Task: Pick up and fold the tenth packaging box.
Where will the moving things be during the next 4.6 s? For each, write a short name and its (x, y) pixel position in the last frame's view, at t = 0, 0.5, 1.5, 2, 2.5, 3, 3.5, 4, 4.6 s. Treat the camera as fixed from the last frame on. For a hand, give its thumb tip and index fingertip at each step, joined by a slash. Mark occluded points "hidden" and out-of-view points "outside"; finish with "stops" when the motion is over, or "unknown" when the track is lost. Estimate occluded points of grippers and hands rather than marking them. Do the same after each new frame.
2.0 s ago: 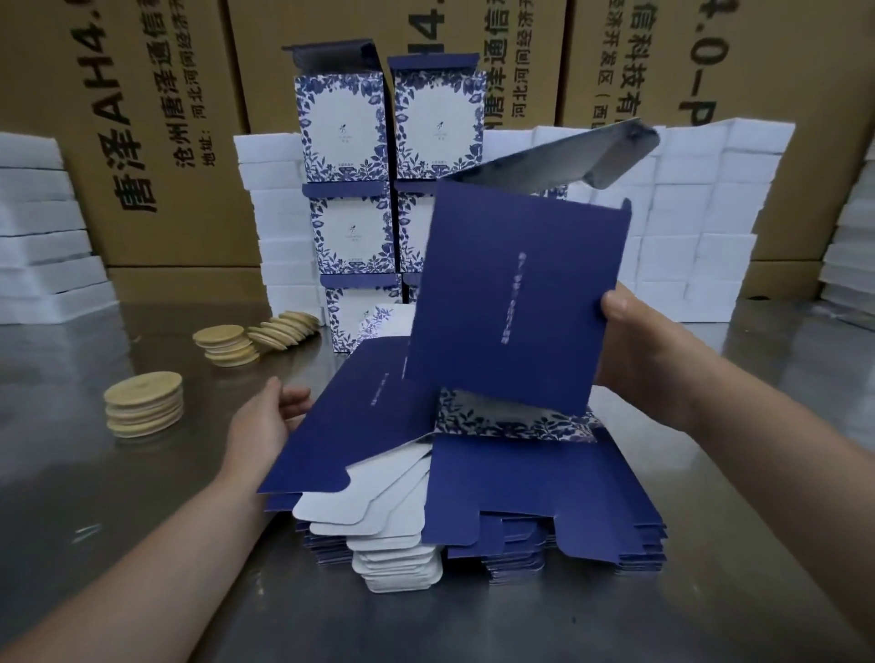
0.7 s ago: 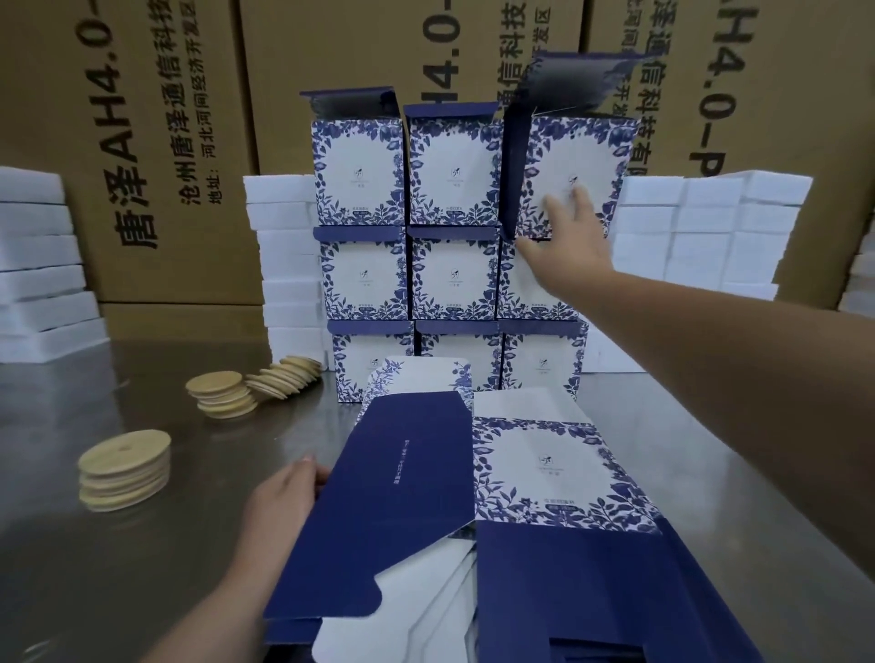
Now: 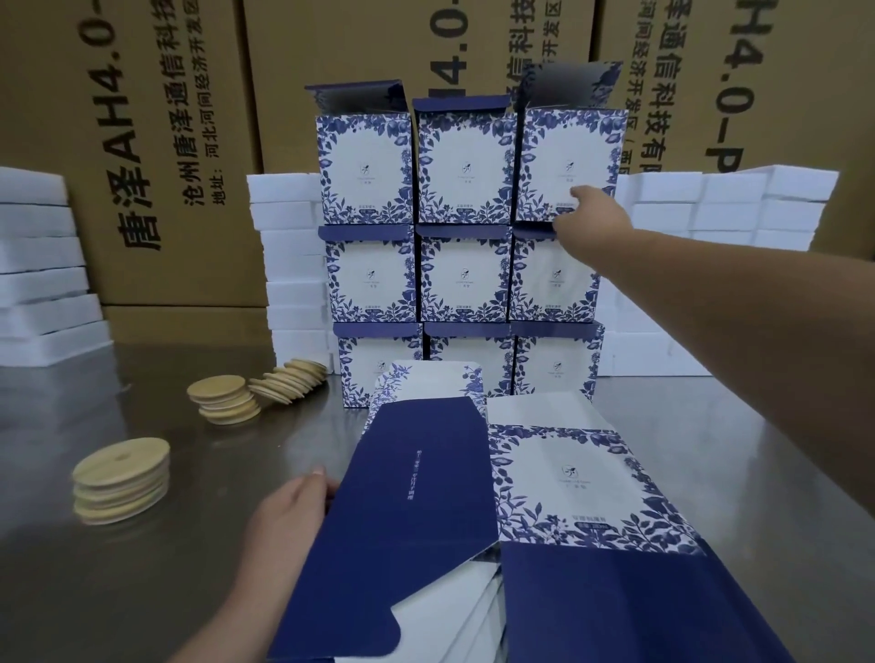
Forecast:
blue and white floral packaging box: (495, 513) (495, 513) (512, 503) (517, 487) (523, 502) (531, 522) (544, 541) (585, 515) (632, 525)
left hand: (311, 458)/(343, 495) (313, 459)/(348, 489) (320, 444)/(362, 455) unknown
right hand: (572, 217)/(572, 187) (593, 261)/(581, 252) (653, 511)/(612, 455) (710, 494)/(643, 459) (732, 499)/(645, 438) (751, 502)/(679, 416) (773, 546)/(728, 425) (801, 494)/(741, 426) (809, 625)/(689, 498)

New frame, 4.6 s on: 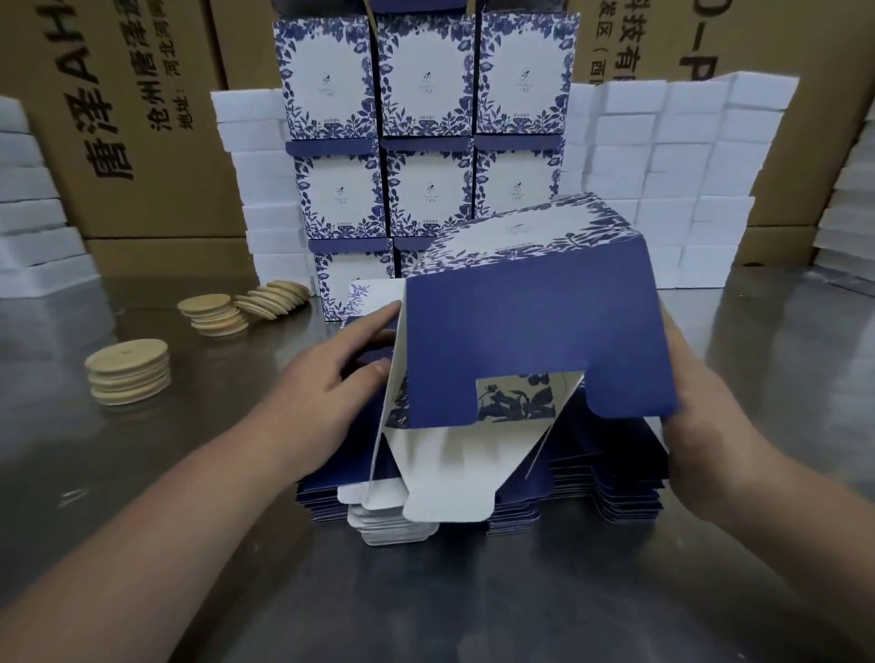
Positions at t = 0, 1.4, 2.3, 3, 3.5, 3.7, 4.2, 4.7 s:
blue and white floral packaging box: (520, 342) (511, 327) (497, 323) (492, 321) (452, 318) (442, 320) (458, 319) (508, 323)
left hand: (394, 360)/(414, 300) (389, 345)/(442, 305) (375, 345)/(424, 309) (461, 386)/(464, 318) (464, 367)/(452, 324) (430, 321)/(446, 310) (460, 366)/(460, 312) (483, 477)/(504, 321)
right hand: (628, 391)/(558, 317) (612, 396)/(550, 308) (587, 387)/(566, 308) (575, 405)/(542, 307) (564, 420)/(518, 317) (563, 431)/(510, 324) (566, 401)/(547, 287) (536, 401)/(607, 259)

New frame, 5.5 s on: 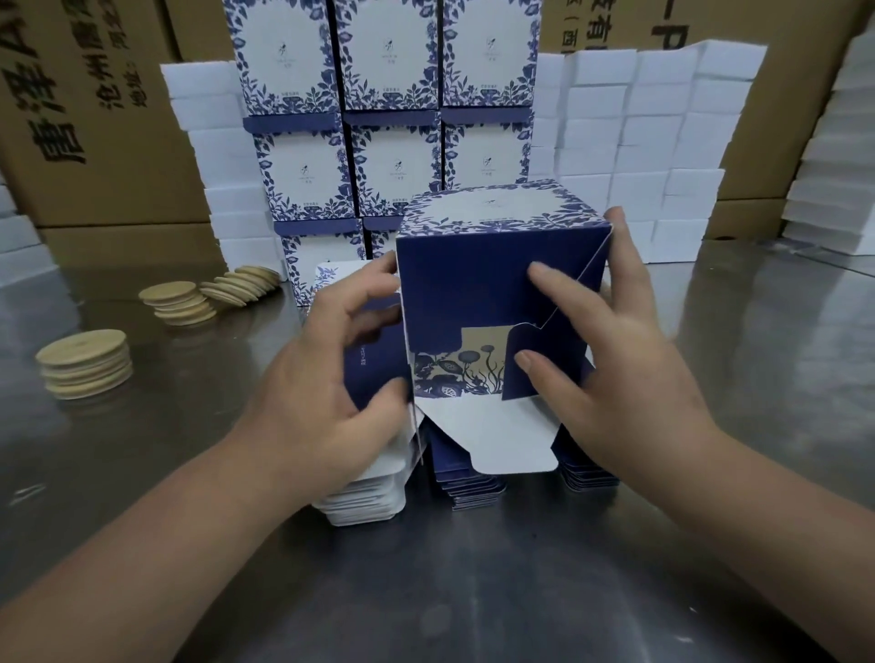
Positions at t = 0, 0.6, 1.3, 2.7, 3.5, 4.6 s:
blue and white floral packaging box: (499, 294) (466, 292) (483, 289) (460, 298) (470, 289) (464, 315)
left hand: (407, 383)/(419, 276) (405, 359)/(401, 321) (458, 453)/(472, 333) (429, 344)/(394, 245) (431, 357)/(398, 310) (441, 365)/(402, 310)
right hand: (519, 359)/(518, 268) (477, 426)/(472, 297) (523, 346)/(551, 242) (495, 361)/(524, 256) (498, 364)/(528, 290) (480, 366)/(528, 283)

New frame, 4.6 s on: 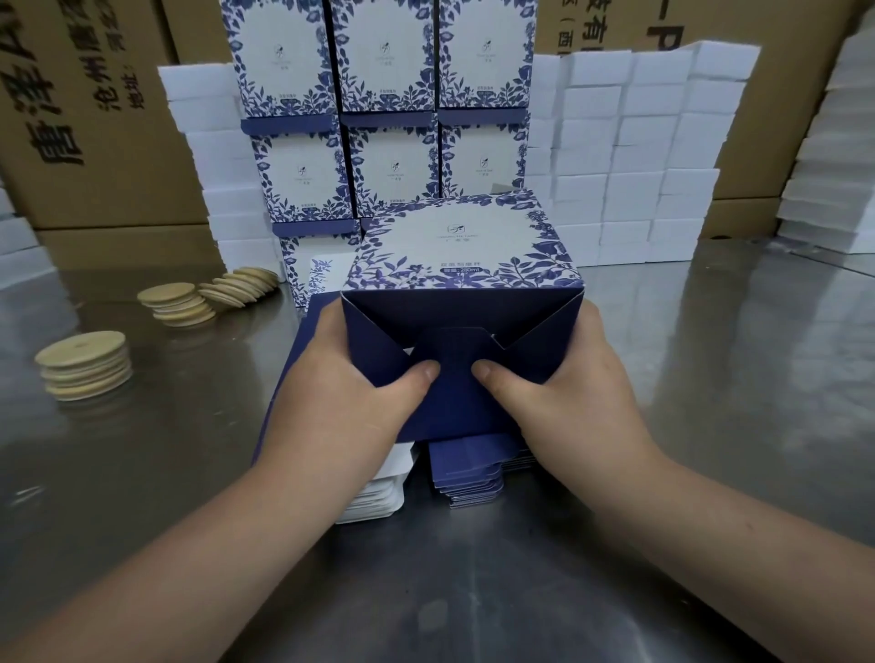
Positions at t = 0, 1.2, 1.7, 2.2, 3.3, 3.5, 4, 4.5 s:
blue and white floral packaging box: (461, 314) (458, 314) (456, 296) (459, 221) (465, 339) (470, 346) (461, 332) (453, 330)
left hand: (438, 364)/(400, 310) (430, 351)/(398, 309) (431, 346)/(418, 296) (343, 332)/(380, 264) (369, 302)/(391, 241) (335, 261)/(398, 260) (333, 276)/(393, 262) (340, 291)/(305, 184)
right hand: (477, 365)/(524, 283) (471, 362)/(523, 285) (484, 361)/(494, 286) (608, 308)/(522, 265) (579, 263)/(523, 238) (577, 252)/(539, 268) (528, 241)/(520, 151) (530, 227)/(490, 210)

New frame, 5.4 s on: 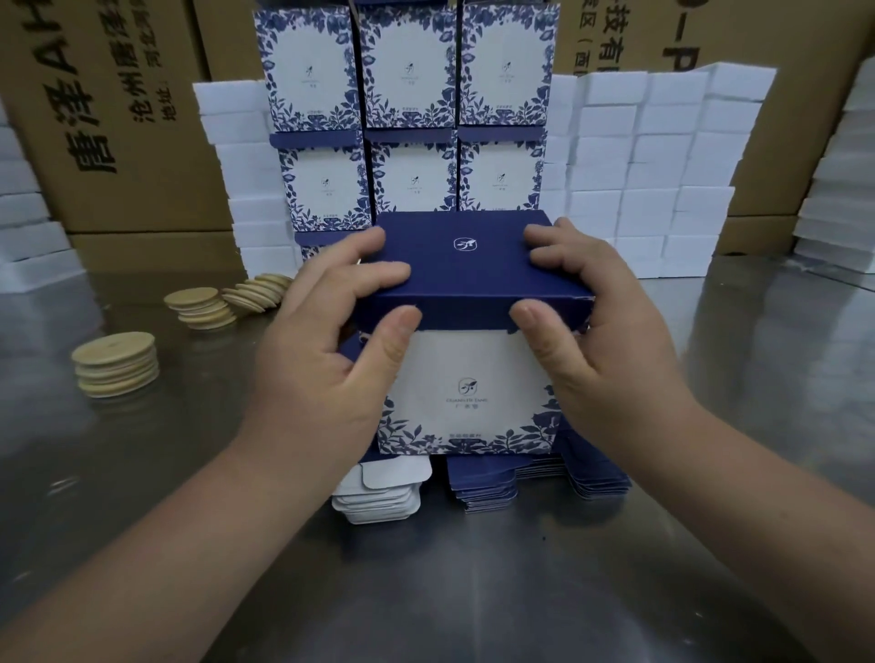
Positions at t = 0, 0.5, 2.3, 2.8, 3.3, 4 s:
blue and white floral packaging box: (469, 332) (467, 327) (441, 362) (436, 292) (455, 300) (459, 331)
left hand: (410, 302)/(416, 268) (382, 296)/(393, 257) (528, 366)/(481, 294) (478, 346)/(435, 273) (368, 271)/(372, 212) (413, 305)/(423, 273)
right hand: (515, 295)/(523, 256) (574, 226)/(569, 182) (459, 356)/(468, 270) (575, 263)/(565, 194) (538, 275)/(549, 202) (480, 318)/(498, 276)

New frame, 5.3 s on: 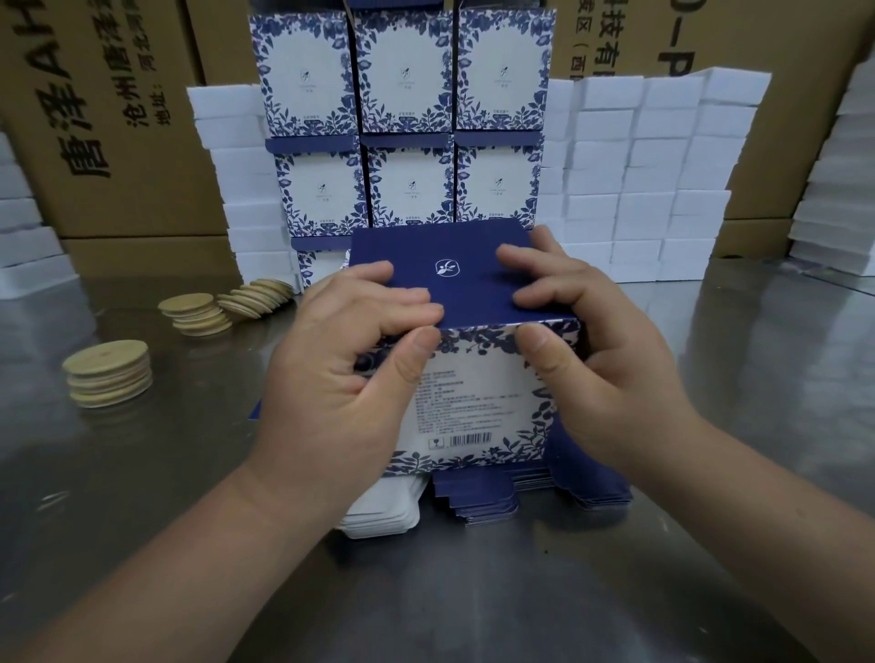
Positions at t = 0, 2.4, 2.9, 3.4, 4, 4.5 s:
blue and white floral packaging box: (458, 342) hidden (427, 366) (485, 310) (677, 266) (638, 309)

